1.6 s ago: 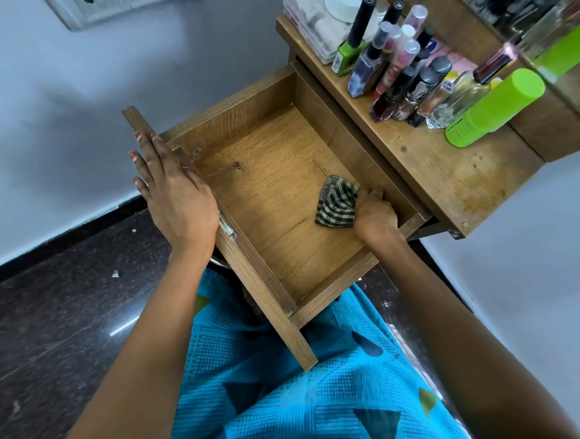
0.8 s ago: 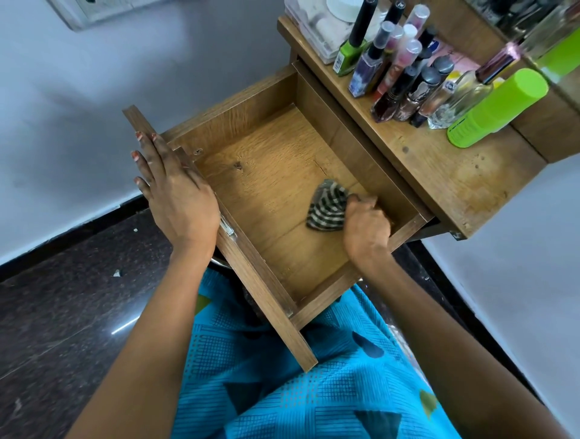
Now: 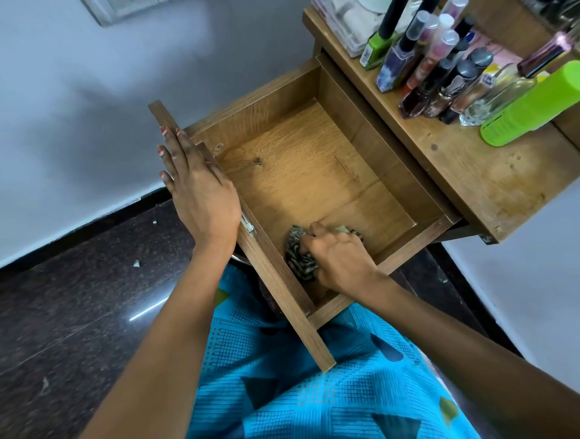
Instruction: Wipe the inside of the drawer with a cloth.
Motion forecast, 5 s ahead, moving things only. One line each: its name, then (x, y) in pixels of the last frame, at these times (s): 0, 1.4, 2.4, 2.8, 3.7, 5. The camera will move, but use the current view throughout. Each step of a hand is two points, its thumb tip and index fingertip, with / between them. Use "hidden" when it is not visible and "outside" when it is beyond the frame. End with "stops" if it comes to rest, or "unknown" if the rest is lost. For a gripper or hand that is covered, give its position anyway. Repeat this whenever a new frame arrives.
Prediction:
checkered cloth: (304, 252) (315, 274) (314, 285) (320, 289) (321, 291) (369, 247)
right hand: (323, 255)/(302, 236) (326, 271)/(308, 274) (316, 293)/(320, 295) (321, 288)/(316, 290) (320, 290)/(315, 297) (371, 246)/(362, 235)

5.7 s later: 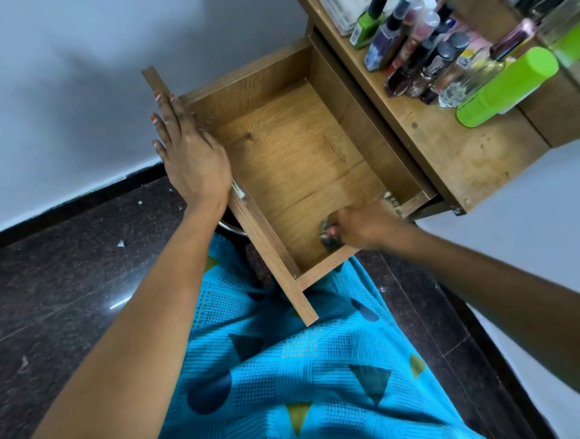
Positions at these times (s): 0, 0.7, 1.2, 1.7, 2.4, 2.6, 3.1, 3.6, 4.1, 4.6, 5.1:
checkered cloth: (333, 233) (416, 187) (417, 174) (421, 183) (420, 184) (418, 184) (425, 185) (406, 158) (348, 127) (367, 145) (318, 44)
right hand: (325, 231)/(329, 228) (371, 191)/(379, 186) (372, 186)/(377, 175) (381, 190)/(378, 182) (379, 191)/(376, 181) (372, 186)/(373, 181) (376, 185)/(380, 173) (366, 154)/(363, 151) (353, 141)/(341, 133) (367, 163)/(351, 148) (304, 80)/(299, 71)

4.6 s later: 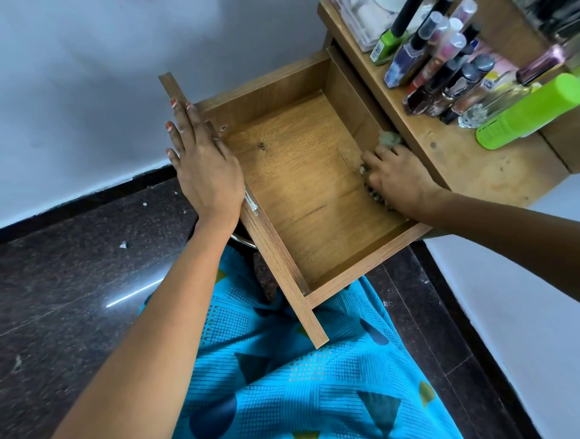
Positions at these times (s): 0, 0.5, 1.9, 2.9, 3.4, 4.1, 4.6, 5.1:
checkered cloth: (381, 161) (336, 58) (332, 54) (315, 99) (311, 76) (278, 98) (249, 111) (231, 141)
right hand: (380, 179)/(365, 163) (319, 93)/(315, 83) (325, 70)/(318, 66) (322, 111)/(324, 83) (312, 96)/(321, 77) (292, 107)/(288, 89) (263, 124)/(252, 114) (237, 132)/(230, 119)

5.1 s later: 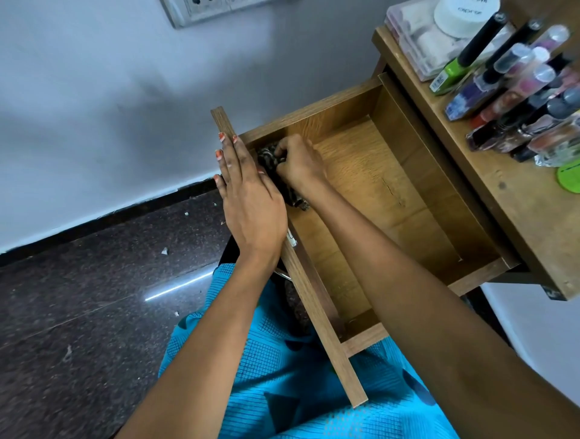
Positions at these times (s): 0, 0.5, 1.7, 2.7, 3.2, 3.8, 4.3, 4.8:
checkered cloth: (275, 167) (282, 171) (282, 169) (290, 182) (321, 259) (329, 281) (325, 272) (343, 304)
right hand: (281, 159)/(275, 146) (271, 156)/(271, 144) (285, 192)/(274, 179) (307, 203)/(281, 193) (334, 282)/(316, 272) (355, 287)/(319, 279) (362, 282)/(323, 276) (376, 303)/(338, 314)

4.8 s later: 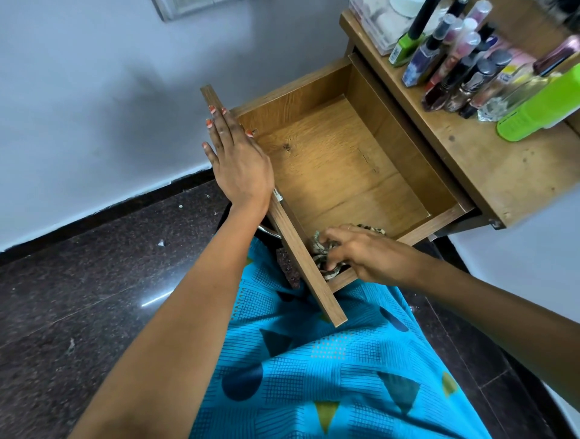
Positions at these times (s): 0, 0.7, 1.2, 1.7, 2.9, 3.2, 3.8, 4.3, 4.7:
checkered cloth: (326, 252) (351, 262) (420, 214) (377, 243) (416, 162) (395, 140) (349, 78) (310, 75) (276, 95)
right hand: (354, 247)/(323, 261) (343, 284)/(339, 262) (411, 232)/(418, 213) (374, 266)/(385, 246) (422, 182)/(419, 156) (400, 149)/(400, 133) (351, 85)/(355, 67) (313, 85)/(315, 67) (282, 106)/(263, 85)

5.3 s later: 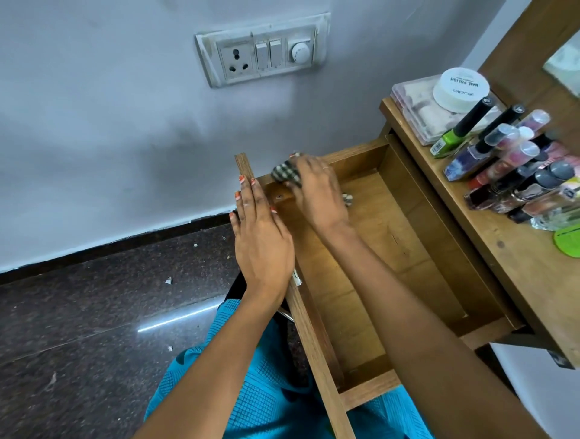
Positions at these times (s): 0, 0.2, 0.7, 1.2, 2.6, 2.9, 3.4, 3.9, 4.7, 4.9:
checkered cloth: (290, 173) (296, 167) (271, 178) (356, 145) (283, 201) (278, 201) (305, 251) (388, 278) (517, 341) outside
left hand: (268, 208)/(250, 175) (268, 208)/(251, 173) (268, 207)/(249, 174) (268, 208)/(250, 173) (267, 208)/(247, 177) (266, 209)/(248, 177) (270, 206)/(252, 175) (403, 261)/(406, 255) (546, 348)/(527, 304) outside
right hand: (291, 181)/(294, 156) (298, 177)/(298, 150) (274, 186)/(265, 160) (357, 151)/(364, 127) (280, 209)/(270, 196) (266, 209)/(270, 206) (309, 257)/(298, 237) (379, 242)/(390, 223) outside/(515, 283) outside

